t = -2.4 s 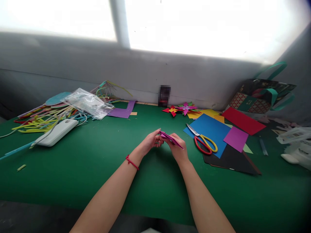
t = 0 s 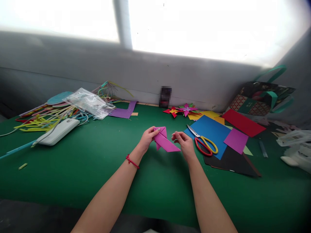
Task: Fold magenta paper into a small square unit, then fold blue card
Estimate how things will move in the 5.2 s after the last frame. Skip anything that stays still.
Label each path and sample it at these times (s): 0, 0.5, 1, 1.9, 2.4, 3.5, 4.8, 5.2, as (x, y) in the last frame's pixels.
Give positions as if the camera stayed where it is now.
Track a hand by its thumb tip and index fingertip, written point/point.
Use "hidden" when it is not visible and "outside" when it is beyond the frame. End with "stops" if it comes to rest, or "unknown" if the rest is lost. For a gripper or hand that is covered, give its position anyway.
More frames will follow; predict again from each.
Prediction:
folded magenta paper: (164, 140) (166, 150) (168, 150) (164, 141) (170, 138) (171, 138) (173, 132) (172, 132)
left hand: (161, 130)/(159, 134) (167, 136)/(165, 139) (167, 136)/(168, 142) (164, 133)/(166, 138) (170, 134)/(171, 139) (170, 135)/(170, 142) (167, 133)/(167, 137) (168, 136)/(169, 143)
right hand: (176, 134)/(173, 136) (172, 137)/(172, 144) (173, 136)/(173, 143) (169, 149)/(169, 145) (174, 135)/(174, 135) (175, 133)/(176, 138) (173, 133)/(173, 134) (173, 134)/(172, 131)

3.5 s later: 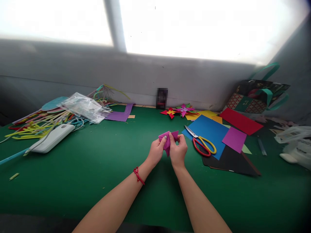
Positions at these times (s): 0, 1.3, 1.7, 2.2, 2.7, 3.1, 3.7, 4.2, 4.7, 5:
folded magenta paper: (168, 140) (169, 134) stops
left hand: (167, 137)/(168, 144) (164, 135)/(164, 139) (165, 138)/(166, 145) (166, 139)/(169, 145) (167, 140)/(167, 146) (166, 138)/(170, 144) (164, 138)/(166, 142) (169, 141)/(166, 145) (167, 140)/(163, 133) (166, 140)/(166, 139)
right hand: (171, 135)/(173, 140) (170, 135)/(170, 136) (170, 136)/(168, 133) (170, 136)/(167, 134) (170, 136)/(169, 136) (171, 136)/(169, 134) stops

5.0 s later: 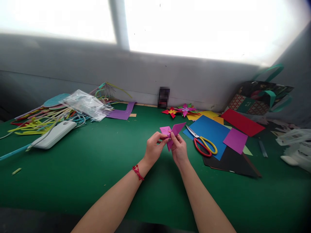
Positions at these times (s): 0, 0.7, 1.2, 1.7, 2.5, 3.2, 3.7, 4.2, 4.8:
right hand: (173, 134)/(171, 131) (172, 134)/(171, 132) (173, 134)/(171, 132) (172, 135)/(171, 131) (171, 135)/(172, 131) (171, 134)/(171, 130) (172, 134)/(171, 134) (171, 135)/(169, 137) (175, 134)/(173, 138)

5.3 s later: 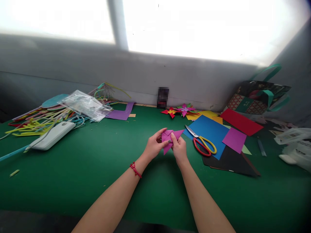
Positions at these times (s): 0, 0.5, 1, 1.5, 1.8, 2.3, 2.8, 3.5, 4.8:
left hand: (170, 141)/(167, 129) (169, 138)/(169, 137) (170, 139)/(169, 149) (169, 138)/(172, 153) (166, 136)/(170, 150) (170, 141)/(169, 151) (170, 141)/(170, 150) (169, 138)/(172, 154) (169, 139)/(171, 146)

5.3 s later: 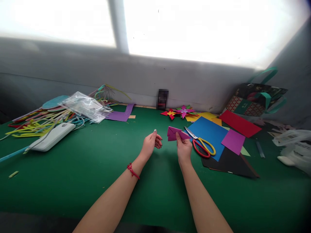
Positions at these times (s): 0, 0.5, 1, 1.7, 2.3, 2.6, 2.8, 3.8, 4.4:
folded magenta paper: (176, 135) (163, 142) (162, 141) (170, 138) (169, 137) (169, 137) (169, 137) (165, 133) (167, 134)
left hand: (157, 131)/(163, 140) (161, 136)/(162, 139) (160, 136)/(161, 137) (168, 143)/(169, 144) (166, 139)/(168, 140) (166, 139)/(166, 140) (166, 139)/(167, 140) (163, 136)/(160, 132) (165, 135)/(163, 134)
right hand: (177, 134)/(176, 134) (165, 144)/(163, 136) (165, 149)/(162, 143) (174, 136)/(175, 141) (175, 134)/(173, 138) (170, 137)/(170, 137) (170, 137)/(171, 139) (165, 139)/(166, 136) (169, 139)/(168, 133)

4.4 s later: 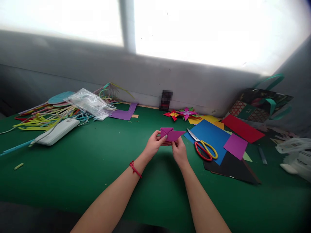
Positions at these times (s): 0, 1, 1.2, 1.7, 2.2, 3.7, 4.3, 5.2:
folded magenta paper: (171, 135) (170, 141) (168, 143) (169, 149) (164, 149) (169, 142) stops
left hand: (168, 136)/(166, 135) (168, 141)/(172, 137) (166, 142)/(169, 142) (164, 153)/(167, 152) (161, 150)/(163, 153) (170, 145)/(172, 141) (169, 140)/(171, 137) (169, 140)/(168, 136)
right hand: (172, 140)/(171, 134) (173, 142)/(171, 141) (172, 142)/(171, 143) (171, 148)/(165, 143) (168, 148)/(163, 146) (176, 142)/(173, 142) (175, 143)/(171, 143) (174, 138)/(175, 133)

